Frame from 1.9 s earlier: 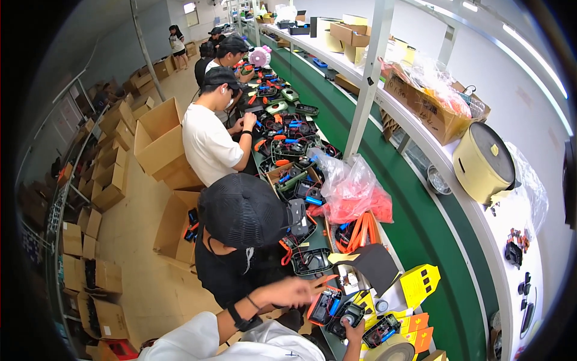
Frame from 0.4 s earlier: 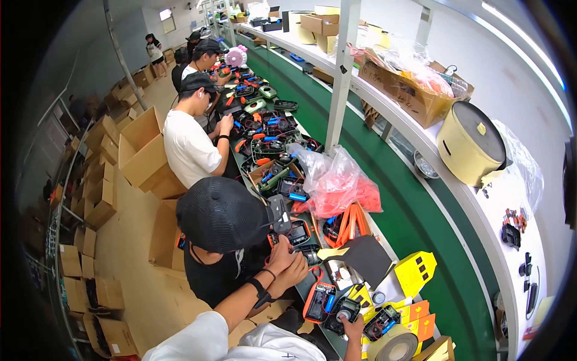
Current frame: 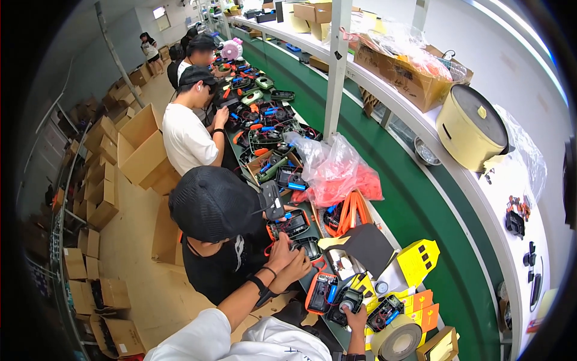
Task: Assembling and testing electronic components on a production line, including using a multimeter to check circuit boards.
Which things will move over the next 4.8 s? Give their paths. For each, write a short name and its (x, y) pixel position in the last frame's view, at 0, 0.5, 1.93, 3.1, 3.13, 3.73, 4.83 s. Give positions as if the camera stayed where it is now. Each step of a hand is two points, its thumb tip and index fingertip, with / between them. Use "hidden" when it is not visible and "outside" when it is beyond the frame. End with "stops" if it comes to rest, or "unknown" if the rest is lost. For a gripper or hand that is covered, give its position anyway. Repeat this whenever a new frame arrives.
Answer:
left hand: (297, 248)/(287, 240) (296, 253)/(285, 245) (286, 257)/(282, 250) (318, 293)/(312, 285) (319, 292)/(313, 283) (317, 295)/(313, 288) (320, 292)/(311, 285)

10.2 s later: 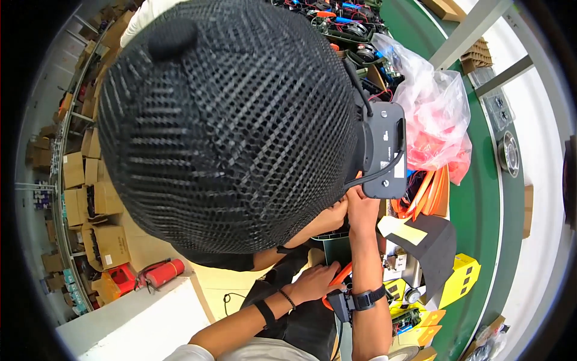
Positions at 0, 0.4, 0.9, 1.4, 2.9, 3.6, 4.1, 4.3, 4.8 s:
orange-rimmed speaker housing half with blue battery: (339, 287) (340, 286) (331, 286) (333, 276) (348, 279) (351, 277) stops
green speaker housing half with driver: hidden (380, 346) (380, 346) (380, 346) outside (376, 326) (373, 319) stops
orange-rimmed speaker housing half with blue battery: (360, 179) (379, 223) (357, 227) (349, 196) (310, 187) stops
left hand: (343, 286)/(334, 272) (344, 286)/(332, 271) (343, 283)/(331, 267) (341, 278)/(336, 251) (345, 278)/(338, 256) stops
right hand: (347, 185)/(349, 182) (362, 217)/(377, 209) (366, 223)/(369, 221) (347, 218)/(349, 207) (357, 289)/(373, 277) (354, 294)/(357, 293) stops

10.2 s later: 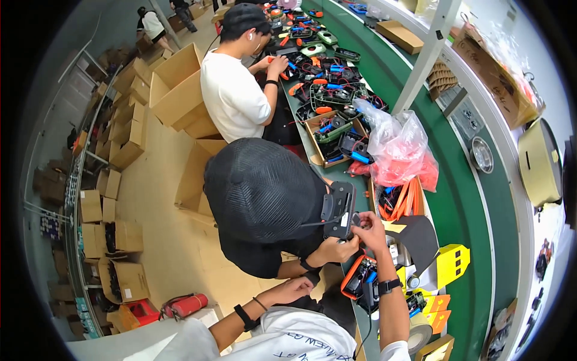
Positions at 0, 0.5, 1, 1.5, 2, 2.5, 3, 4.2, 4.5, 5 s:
green speaker housing half with driver: (371, 297) (371, 297) (371, 297) (371, 297) (371, 297) (371, 297) (371, 297) (372, 291) (378, 298) (393, 304)
left hand: (308, 290)/(309, 287) (337, 282)/(336, 281) (341, 272)/(343, 273) (331, 257)/(329, 252) (325, 249)/(323, 244) (326, 256)/(325, 255) (322, 290)/(323, 291) (351, 273)/(348, 263) (349, 275)/(350, 268) (368, 281)/(374, 270)
right hand: (352, 227)/(358, 219) (354, 241)/(350, 229) (349, 243)/(349, 231) (351, 237)/(354, 231) (348, 234)/(352, 228) (356, 248)/(365, 240) (379, 316)/(386, 314) (365, 294)/(374, 291) (371, 300)/(382, 292) (381, 311)/(402, 299)

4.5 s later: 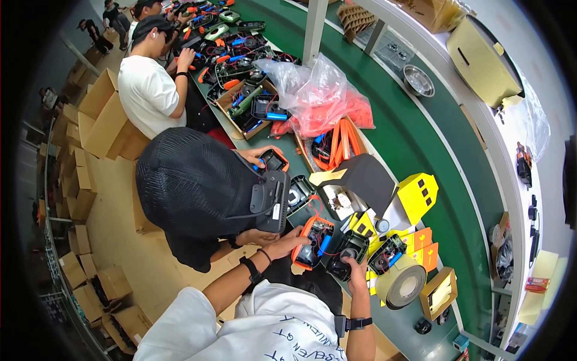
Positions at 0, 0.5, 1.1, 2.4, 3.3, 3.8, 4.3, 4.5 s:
orange-rimmed speaker housing half with blue battery: (313, 243) (324, 244) (336, 244) (362, 247) (365, 248) (362, 253) (364, 250) (355, 254)
green speaker housing half with driver: (347, 255) (359, 258) (376, 256) (394, 247) (381, 248) (372, 249) (381, 254) (381, 263)
left hand: (311, 240)/(311, 232) (327, 240)/(332, 227) (333, 241)/(336, 224) (363, 250)/(359, 227) (357, 240)/(363, 221) (364, 244)/(366, 219) (354, 235)/(366, 222) (351, 244)/(351, 232)
right hand: (345, 258)/(354, 246) (355, 267)/(375, 248) (367, 271)/(392, 244) (389, 265)/(415, 225) (390, 255)/(414, 223) (393, 256)/(415, 225) (399, 252)/(411, 231) (399, 257)/(389, 252)

